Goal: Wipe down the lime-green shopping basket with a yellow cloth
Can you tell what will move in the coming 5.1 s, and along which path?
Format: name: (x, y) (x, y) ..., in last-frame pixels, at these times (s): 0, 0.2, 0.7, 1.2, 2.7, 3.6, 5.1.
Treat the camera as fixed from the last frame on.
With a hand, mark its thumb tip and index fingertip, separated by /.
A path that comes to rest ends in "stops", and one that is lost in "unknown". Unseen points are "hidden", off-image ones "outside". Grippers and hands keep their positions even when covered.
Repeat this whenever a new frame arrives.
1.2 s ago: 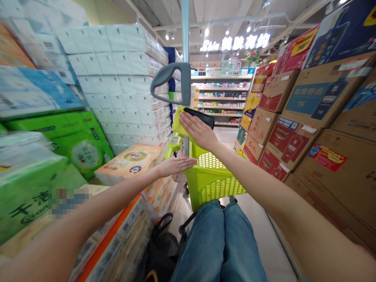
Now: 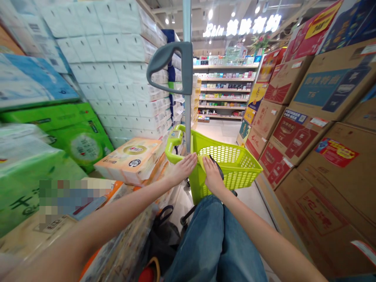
lime-green wheeled shopping basket: (214, 161) (215, 159) (215, 158) (210, 162) (203, 162) (209, 154) (212, 158)
yellow and black cloth: (209, 164) (209, 166) (209, 170) (233, 176) (201, 175) (204, 165) (230, 175)
left hand: (190, 167)/(199, 160) (194, 168)/(198, 155) (196, 176)/(198, 160) (191, 178)/(190, 162) (186, 183)/(188, 168) (192, 170)/(192, 157) (192, 171)/(193, 155)
right hand: (209, 175)/(203, 158) (206, 171)/(200, 157) (206, 177)/(200, 162) (231, 181)/(224, 169) (197, 178)/(193, 168) (200, 167)/(198, 158) (224, 179)/(223, 165)

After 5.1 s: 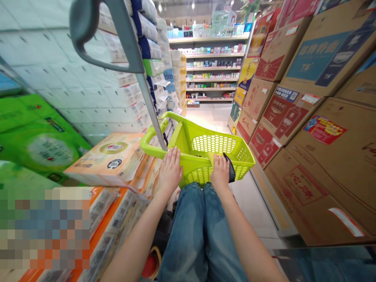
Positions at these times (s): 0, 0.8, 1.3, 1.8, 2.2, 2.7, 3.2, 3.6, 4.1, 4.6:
yellow and black cloth: (221, 164) (212, 162) (211, 162) (193, 159) (219, 163) (194, 160) (213, 163) (203, 160) (193, 160) (217, 164)
right hand: (216, 170)/(213, 155) (207, 167)/(205, 154) (210, 170)/(205, 155) (187, 166)/(185, 151) (217, 171)/(212, 156) (190, 168)/(185, 152) (206, 169)/(205, 155) (198, 170)/(193, 154) (188, 166)/(188, 152) (214, 173)/(210, 156)

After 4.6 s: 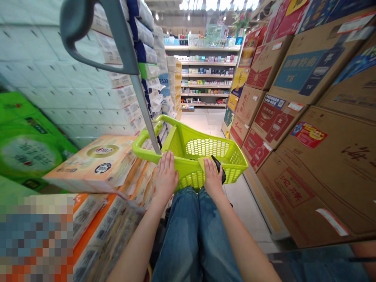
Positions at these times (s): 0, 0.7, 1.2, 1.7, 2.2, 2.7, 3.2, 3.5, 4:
lime-green wheeled shopping basket: (193, 152) (194, 151) (194, 151) (194, 151) (195, 150) (197, 156) (202, 164) (202, 167) (201, 169)
yellow and black cloth: (211, 167) (204, 165) (187, 162) (215, 166) (198, 163) (213, 170) (192, 177) (204, 182) (188, 180)
left hand: (175, 170)/(173, 152) (175, 170)/(173, 152) (174, 169)/(173, 152) (176, 170)/(173, 152) (174, 171)/(173, 152) (176, 174)/(175, 155) (176, 186)/(176, 166) (177, 190)/(177, 169) (173, 189)/(174, 170)
right hand: (209, 176)/(204, 159) (202, 173)/(197, 158) (182, 169)/(179, 154) (210, 173)/(208, 159) (197, 172)/(191, 157) (211, 179)/(205, 163) (185, 182)/(183, 167) (200, 191)/(195, 174) (181, 189)/(179, 169)

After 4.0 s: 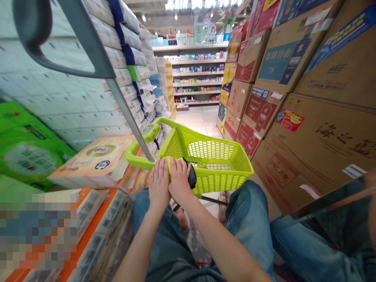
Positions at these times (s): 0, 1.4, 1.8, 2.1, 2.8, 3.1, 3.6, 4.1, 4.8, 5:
yellow and black cloth: (180, 168) (204, 172) (192, 170) (218, 174) (217, 174) (195, 173) (209, 173) (184, 171) (214, 176) (181, 170)
right hand: (175, 176)/(172, 159) (197, 179)/(194, 163) (188, 180)/(182, 164) (213, 179)/(208, 165) (212, 182)/(206, 167) (188, 179)/(186, 163) (205, 180)/(201, 165) (177, 175)/(175, 160) (207, 180)/(206, 166) (175, 176)/(174, 161)

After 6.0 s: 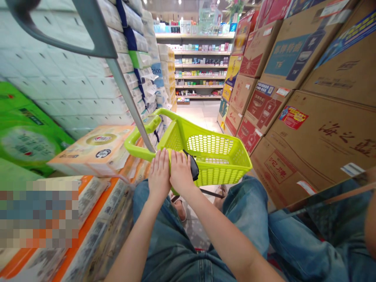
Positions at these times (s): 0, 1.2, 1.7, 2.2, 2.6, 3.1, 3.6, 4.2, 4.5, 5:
yellow and black cloth: (183, 161) (207, 165) (185, 160) (217, 166) (185, 161) (219, 166) (183, 160) (215, 167) (184, 159) (222, 167)
right hand: (175, 166)/(171, 151) (204, 174)/(200, 158) (181, 171)/(177, 152) (216, 180)/(210, 160) (182, 172)/(177, 153) (215, 176)/(210, 159) (177, 170)/(173, 152) (210, 176)/(207, 158) (178, 170)/(173, 153) (218, 178)/(217, 159)

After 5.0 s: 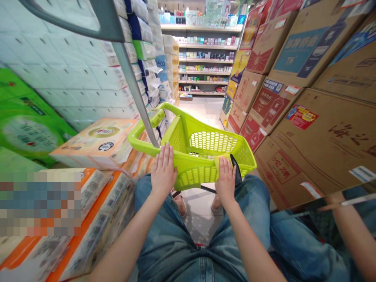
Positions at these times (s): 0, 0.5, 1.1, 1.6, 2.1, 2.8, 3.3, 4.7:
yellow and black cloth: (227, 165) (193, 158) (199, 160) (216, 163) (190, 158) (210, 164) (211, 162) (187, 156)
right hand: (223, 177)/(222, 157) (191, 170)/(185, 151) (195, 172)/(191, 152) (215, 177)/(209, 157) (187, 170)/(182, 150) (204, 172)/(202, 153) (209, 175)/(204, 156) (181, 168)/(177, 149)

